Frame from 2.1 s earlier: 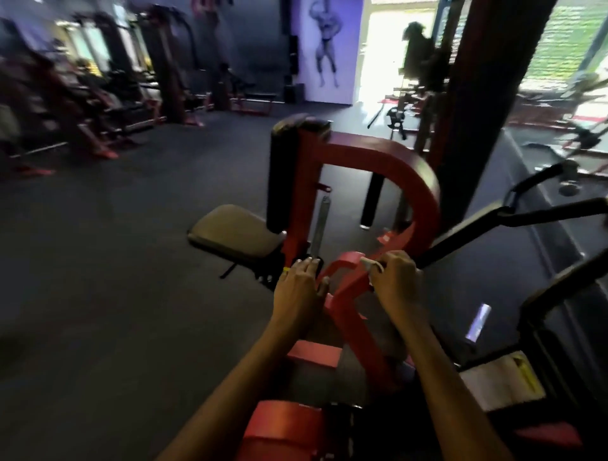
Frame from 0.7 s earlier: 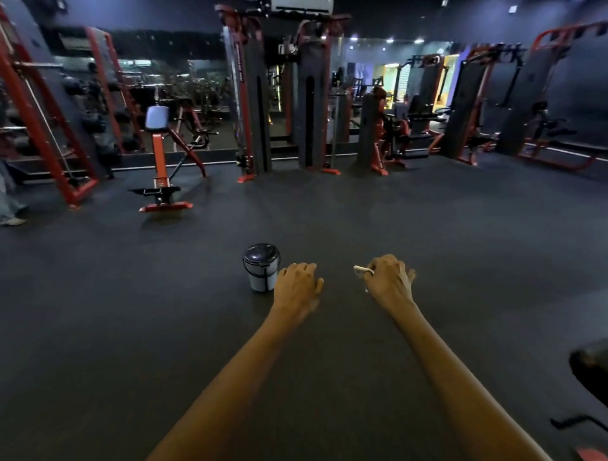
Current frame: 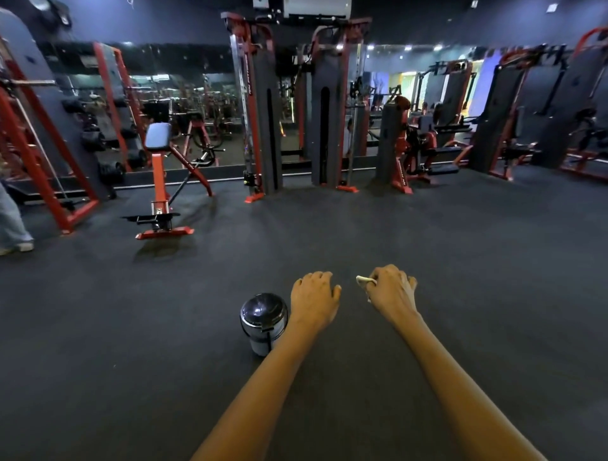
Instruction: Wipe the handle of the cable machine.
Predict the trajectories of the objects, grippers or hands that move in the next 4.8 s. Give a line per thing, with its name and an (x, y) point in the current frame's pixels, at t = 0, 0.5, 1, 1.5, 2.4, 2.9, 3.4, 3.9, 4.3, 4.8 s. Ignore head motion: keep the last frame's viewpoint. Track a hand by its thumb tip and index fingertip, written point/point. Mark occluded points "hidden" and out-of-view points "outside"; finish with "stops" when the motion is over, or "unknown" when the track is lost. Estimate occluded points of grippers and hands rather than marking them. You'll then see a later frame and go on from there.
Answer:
white wet wipe: (366, 280) (360, 194) (370, 165) (365, 153) (360, 134) (353, 124) (349, 122) (351, 116) (354, 114) (350, 106)
left hand: (338, 285)/(330, 275) (343, 196)/(338, 191) (356, 166)/(352, 165) (356, 152)/(352, 152) (355, 133)/(353, 134) (347, 124)/(346, 125) (343, 121)/(341, 122) (344, 114)/(344, 112) (348, 107)/(346, 104) (346, 110)/(346, 106)
right hand: (372, 282)/(372, 285) (360, 192)/(364, 199) (370, 163)/(373, 167) (365, 152)/(367, 155) (360, 133)/(362, 135) (352, 123)/(354, 125) (350, 121)/(350, 122) (352, 115)/(352, 116) (355, 114)/(355, 114) (351, 107)/(350, 104)

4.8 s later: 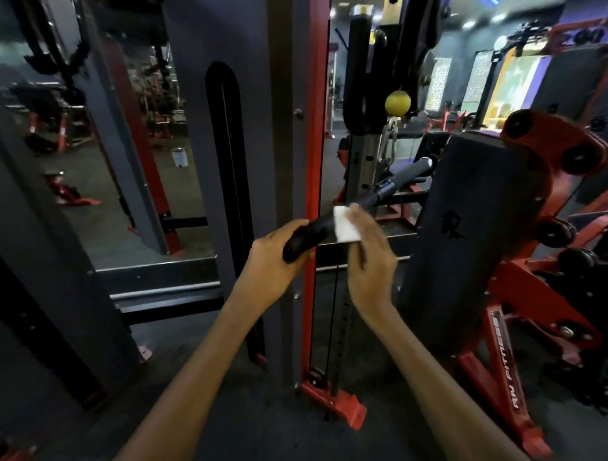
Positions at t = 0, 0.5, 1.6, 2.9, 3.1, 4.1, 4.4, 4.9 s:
white wet wipe: (346, 224) (319, 231) (338, 214) (328, 213) (348, 253) (314, 240) (303, 257) (352, 199)
left hand: (310, 254)/(307, 221) (303, 263)/(302, 225) (309, 243)/(310, 206) (309, 245)/(305, 209) (310, 245)/(306, 209) (314, 224)/(310, 204) (323, 237)/(313, 206) (314, 250)/(312, 208)
right hand: (353, 238)/(351, 211) (331, 242)/(323, 219) (359, 223)/(339, 200) (340, 225)/(327, 205) (351, 249)/(345, 239) (304, 244)/(295, 223) (301, 258)/(288, 247) (373, 221)/(357, 193)

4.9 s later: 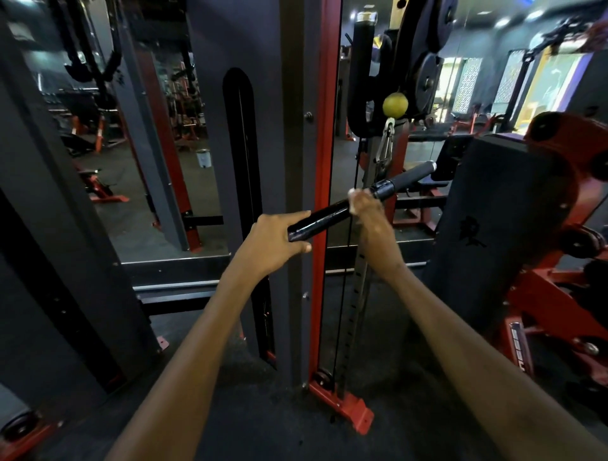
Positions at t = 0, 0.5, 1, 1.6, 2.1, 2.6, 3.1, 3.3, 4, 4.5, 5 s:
white wet wipe: (352, 200) (371, 195) (363, 195) (383, 191) (406, 178) (406, 177) (411, 180) (433, 177) (412, 183) (404, 182) (411, 177)
left hand: (310, 247)/(309, 207) (304, 246)/(304, 209) (342, 212)/(350, 179) (353, 202)/(354, 183) (357, 203)/(356, 182) (358, 201)/(359, 182) (393, 202)/(374, 166) (388, 201)/(369, 171) (398, 198)/(403, 165) (391, 187)/(395, 168) (388, 186)/(391, 170)
right hand: (373, 222)/(357, 194) (383, 213)/(373, 187) (387, 212)/(364, 189) (399, 208)/(390, 183) (420, 190)/(409, 172) (415, 180)/(404, 175) (420, 186)/(411, 176) (442, 189)/(435, 171) (419, 194)/(411, 178) (421, 200)/(408, 176) (426, 191)/(415, 167)

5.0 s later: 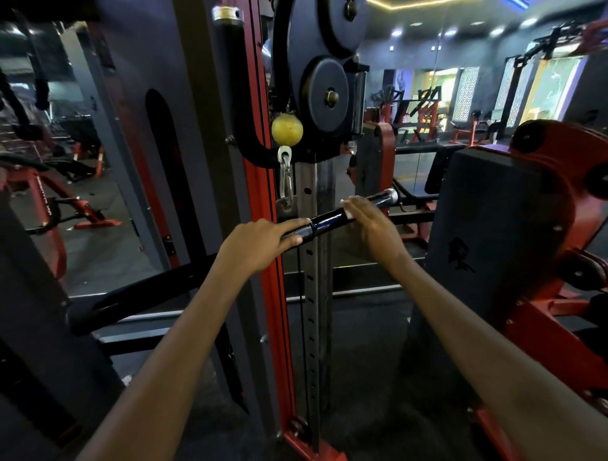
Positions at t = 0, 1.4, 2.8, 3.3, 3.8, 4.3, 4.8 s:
white wet wipe: (348, 210) (398, 209) (397, 205) (351, 207) (366, 295) outside outside
black straight bar cable handle: (296, 233) (303, 233) (306, 239) (305, 241) (304, 246) stops
left hand: (300, 229)/(308, 207) (308, 233)/(317, 207) (313, 238)/(322, 215) (309, 242)/(320, 216) (300, 316)/(291, 270) outside outside
right hand: (369, 227)/(350, 199) (402, 201)/(396, 198) (404, 210)/(399, 203) (353, 209)/(353, 218) (378, 300)/(372, 296) outside outside

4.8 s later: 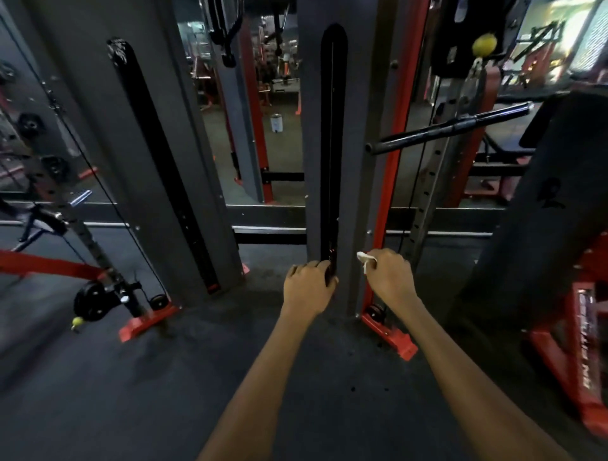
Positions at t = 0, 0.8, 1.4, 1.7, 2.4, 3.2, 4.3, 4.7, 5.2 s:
white wet wipe: (366, 259) (317, 187) (353, 143) (367, 124) (408, 42) outside outside outside (442, 55)
left hand: (334, 275)/(329, 264) (291, 193)/(294, 184) (330, 157)/(339, 151) (351, 138)/(362, 131) (422, 40)/(440, 21) (470, 20)/outside (476, 26)/outside stops
right hand: (372, 258)/(367, 261) (321, 188)/(317, 192) (354, 142)/(357, 146) (366, 125)/(367, 129) (408, 43)/(411, 40) (445, 10)/(453, 4) outside outside (442, 56)/(445, 53)

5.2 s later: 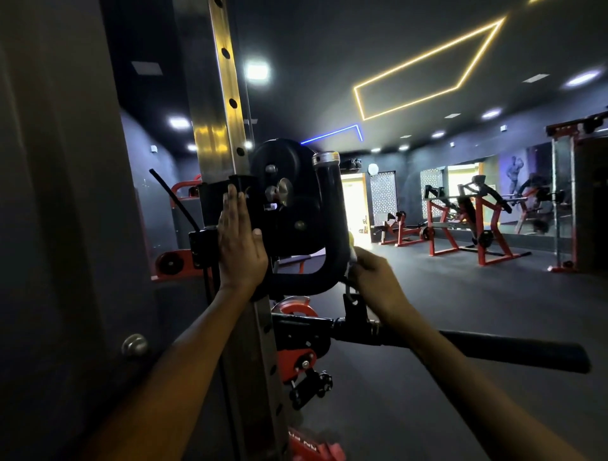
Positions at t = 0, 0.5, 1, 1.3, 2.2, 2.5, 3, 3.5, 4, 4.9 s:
white wet wipe: (351, 257) (336, 264) (329, 253) (304, 228) (351, 212) (357, 209) (341, 236) (344, 269) (353, 248) hidden
left hand: (254, 228)/(236, 191) (254, 227)/(236, 191) (253, 228)/(237, 192) (253, 228)/(237, 193) (253, 229)/(235, 192) (254, 229)/(235, 193) (252, 230)/(236, 194) (254, 241)/(232, 210) (255, 254)/(236, 221) (256, 262)/(235, 230)
right hand: (349, 258)/(332, 256) (349, 296)/(339, 247) (359, 278)/(329, 248) (337, 242)/(311, 222) (347, 218)/(328, 209) (359, 202)/(343, 198) (368, 261)/(340, 226) (339, 290)/(355, 253) (347, 254)/(337, 232) (305, 294)/(311, 284)

